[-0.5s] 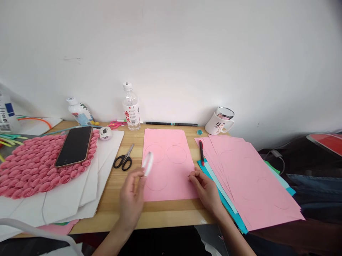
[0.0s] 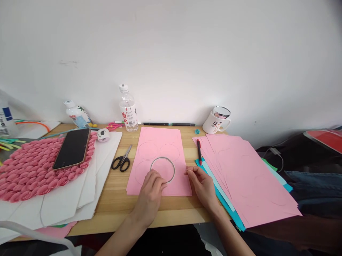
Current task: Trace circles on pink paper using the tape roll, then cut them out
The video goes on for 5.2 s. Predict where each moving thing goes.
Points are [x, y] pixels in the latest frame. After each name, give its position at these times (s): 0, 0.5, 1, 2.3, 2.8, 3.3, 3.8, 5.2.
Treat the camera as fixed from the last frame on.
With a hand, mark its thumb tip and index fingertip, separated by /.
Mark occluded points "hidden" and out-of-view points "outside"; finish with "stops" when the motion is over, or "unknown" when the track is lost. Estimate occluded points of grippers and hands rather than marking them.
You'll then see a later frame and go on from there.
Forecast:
thin tape roll: [162, 170] [173, 174] [174, 174] hidden hidden [172, 172] [173, 173] [175, 177]
left hand: [164, 182]/[167, 188] [179, 187]/[178, 189] [178, 184]/[176, 185] [174, 186]/[184, 174] [176, 184]/[183, 174] [176, 184]/[183, 174] [174, 183]/[183, 175] [183, 180]/[182, 181]
right hand: [189, 170]/[187, 175] [193, 169]/[192, 172] [190, 166]/[189, 166] [162, 170]/[163, 176] [163, 164]/[165, 169] [180, 157]/[178, 162] [186, 165]/[184, 164] [185, 188]/[188, 189]

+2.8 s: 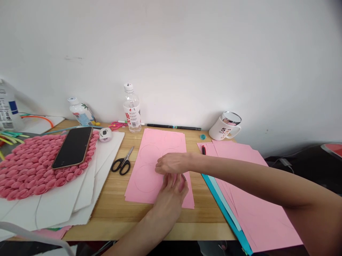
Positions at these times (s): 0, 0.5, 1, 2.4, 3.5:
thin tape roll: hidden [175, 179] [175, 180] [178, 186] hidden
left hand: [178, 193]/[185, 183] [177, 193]/[186, 183] [175, 192]/[186, 184] [186, 191]/[184, 191] [181, 189]/[184, 184]
right hand: [165, 170]/[167, 175] [184, 164]/[181, 169] [190, 174]/[188, 173] [187, 199]/[190, 200] [178, 207]/[174, 206]

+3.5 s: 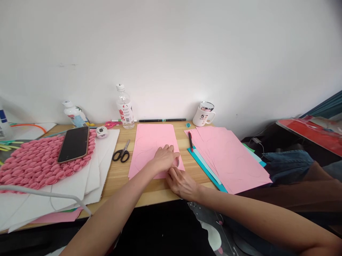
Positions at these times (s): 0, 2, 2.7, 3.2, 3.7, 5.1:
thin tape roll: hidden [170, 162] [169, 161] [151, 146] [160, 155] [120, 148]
left hand: [174, 164]/[176, 161] [175, 175]/[180, 161] [175, 169]/[174, 172] [150, 151]/[151, 151] [159, 162]/[160, 163] [137, 154]/[138, 150]

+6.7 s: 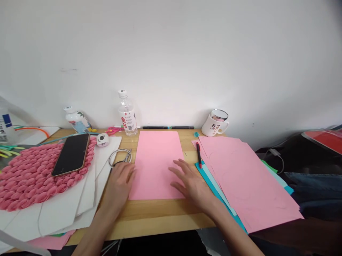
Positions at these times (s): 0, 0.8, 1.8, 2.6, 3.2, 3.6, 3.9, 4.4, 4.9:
blank pink paper stack: [160, 163] [162, 164] [163, 165] [163, 169] [164, 167] stops
left hand: [136, 171]/[138, 169] [149, 157]/[152, 158] [151, 160]/[154, 159] [153, 160]/[156, 154] [148, 154]/[150, 145] [152, 161]/[159, 150] [153, 160]/[161, 150] [153, 161]/[162, 152] [151, 159]/[159, 151]
right hand: [176, 179]/[171, 169] [189, 154]/[189, 158] [185, 148]/[183, 148] stops

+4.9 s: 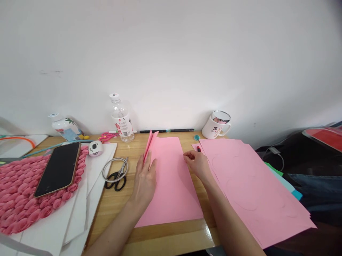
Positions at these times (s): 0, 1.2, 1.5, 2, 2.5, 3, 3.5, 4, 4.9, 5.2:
red and black mechanical pencil: [199, 150] [199, 150] [199, 154] [178, 153] [176, 153] [176, 154] [175, 154] [174, 155] stops
left hand: [150, 169]/[158, 160] [156, 162]/[156, 168] [156, 162]/[156, 169] [160, 162]/[158, 172] [161, 163]/[159, 173] [160, 163]/[159, 173] [158, 162]/[156, 170] [157, 161]/[153, 168] stops
right hand: [186, 157]/[183, 157] [198, 154]/[199, 149] [203, 158]/[202, 153] [181, 152]/[191, 138] [181, 153]/[190, 140] [181, 153]/[191, 140] [179, 155]/[191, 143] [176, 157]/[190, 147] [174, 160]/[188, 151] [174, 160]/[188, 151]

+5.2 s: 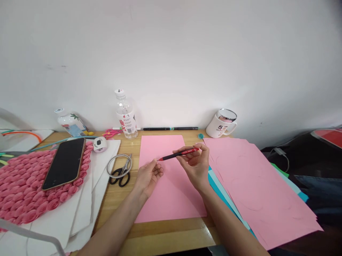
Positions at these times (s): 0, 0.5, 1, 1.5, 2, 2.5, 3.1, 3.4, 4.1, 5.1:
thin tape roll: [119, 166] [119, 166] [119, 166] [119, 166] [120, 163] [156, 155] [155, 154] stops
blank pink paper stack: [167, 175] [167, 175] [167, 175] [167, 175] [167, 175] [173, 194] [172, 196] [168, 191] stops
red and black mechanical pencil: [178, 154] [180, 151] [179, 151] [182, 154] [175, 168] [185, 188] [176, 143] [164, 134] [154, 129] [148, 132]
left hand: [160, 158]/[157, 164] [163, 159]/[161, 164] [163, 159]/[163, 166] [149, 165]/[149, 162] [125, 167]/[124, 167] [158, 162]/[160, 161] [160, 161]/[165, 153] [157, 162]/[161, 153] stops
right hand: [179, 157]/[193, 149] [185, 152]/[195, 140] [184, 151]/[192, 139] [183, 150]/[181, 148] [175, 164]/[173, 160] [183, 182]/[177, 171] [176, 141]/[178, 141] [164, 132]/[168, 131] [152, 131]/[157, 122] [146, 134]/[149, 124]

